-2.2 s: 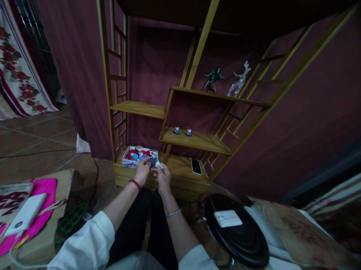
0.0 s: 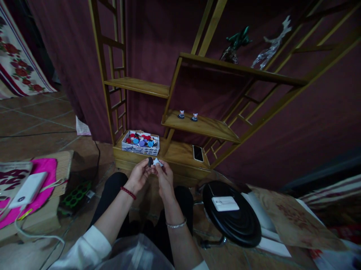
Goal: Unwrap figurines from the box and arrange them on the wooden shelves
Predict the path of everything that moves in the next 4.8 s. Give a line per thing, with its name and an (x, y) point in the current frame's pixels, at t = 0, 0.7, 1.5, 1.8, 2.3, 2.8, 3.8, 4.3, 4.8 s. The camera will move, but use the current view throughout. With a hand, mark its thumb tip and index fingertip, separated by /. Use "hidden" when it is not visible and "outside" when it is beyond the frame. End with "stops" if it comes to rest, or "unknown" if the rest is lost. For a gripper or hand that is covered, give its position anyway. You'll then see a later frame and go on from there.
right hand: (157, 163)/(157, 161) (158, 164)/(160, 161) (158, 163)/(159, 159) (157, 163)/(159, 159) (157, 164)/(159, 160) (157, 165)/(159, 160) (160, 169)/(160, 164) stops

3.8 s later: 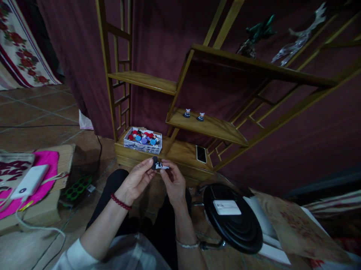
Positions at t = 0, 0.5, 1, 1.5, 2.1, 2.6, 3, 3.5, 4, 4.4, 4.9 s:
small white cat figurine on a dark round base: (159, 165) (161, 166) (159, 167) (159, 167) (166, 164) (162, 166) (161, 169) (157, 169) stops
left hand: (153, 162)/(155, 159) (154, 163)/(157, 159) (154, 164)/(157, 159) (153, 164)/(156, 160) (161, 165)/(161, 156) (157, 166)/(158, 159) (156, 165)/(158, 166) (151, 164)/(154, 168) (152, 164)/(155, 168) (150, 163)/(153, 167) (151, 165)/(156, 172)
right hand: (163, 171)/(163, 165) (166, 172)/(165, 168) (165, 173)/(164, 169) (166, 172)/(162, 167) (170, 168)/(170, 161) (164, 165)/(164, 166) (162, 164)/(159, 165) (158, 172)/(155, 166) (160, 169)/(157, 166) (158, 170)/(155, 163) (160, 173)/(155, 167)

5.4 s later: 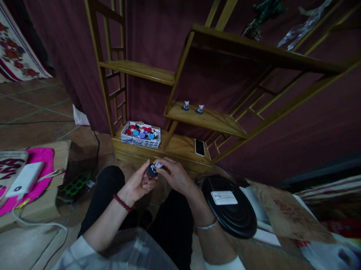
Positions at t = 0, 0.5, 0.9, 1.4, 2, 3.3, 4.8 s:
small white cat figurine on a dark round base: (154, 169) (154, 169) (155, 169) (154, 168) (154, 164) (155, 166) (167, 197)
left hand: (150, 161)/(156, 170) (150, 161)/(156, 170) (150, 161)/(157, 169) (150, 161)/(157, 166) (149, 160)/(155, 161) (155, 166)/(157, 166) (169, 200)/(172, 198)
right hand: (157, 169)/(152, 166) (156, 170)/(151, 167) (157, 169)/(150, 162) (157, 169)/(152, 162) (159, 165)/(155, 154) (157, 164)/(154, 158) (169, 200)/(165, 188)

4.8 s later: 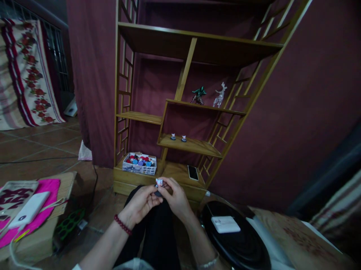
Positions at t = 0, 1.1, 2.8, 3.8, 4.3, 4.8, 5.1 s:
small white cat figurine on a dark round base: (159, 187) (167, 179) (194, 140) stops
left hand: (160, 189)/(162, 188) (164, 181)/(169, 182) (191, 148)/(194, 143) (196, 147)/(194, 144) stops
right hand: (160, 188)/(157, 181) (168, 184)/(165, 175) (192, 146)/(193, 142) (196, 145)/(198, 141) stops

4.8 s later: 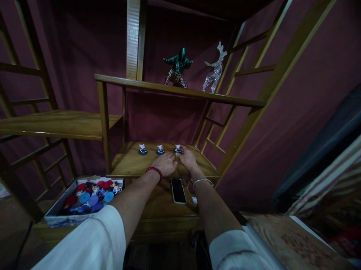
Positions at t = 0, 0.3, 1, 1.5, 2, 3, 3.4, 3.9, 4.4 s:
left hand: (177, 162)/(175, 156) (177, 162)/(174, 157) (177, 162)/(175, 158) (174, 162)/(172, 162) (173, 163)/(171, 164) (169, 162)/(166, 161) (169, 162)/(166, 161) (169, 167)/(168, 165) (162, 191)/(167, 175)
right hand: (177, 154)/(178, 147) (177, 153)/(179, 148) (177, 154)/(178, 148) (180, 153)/(184, 147) (183, 157)/(182, 154) (176, 159)/(173, 158) (176, 159)/(172, 158) (177, 160)/(174, 158) (174, 172)/(171, 168)

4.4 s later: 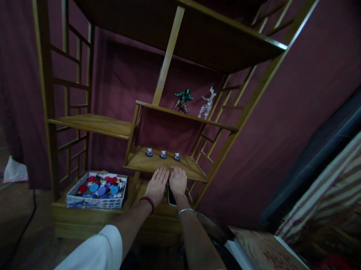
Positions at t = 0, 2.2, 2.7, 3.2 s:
right hand: (174, 171)/(172, 168) (115, 227)/(113, 218) (110, 219)/(107, 211) (106, 200)/(105, 192)

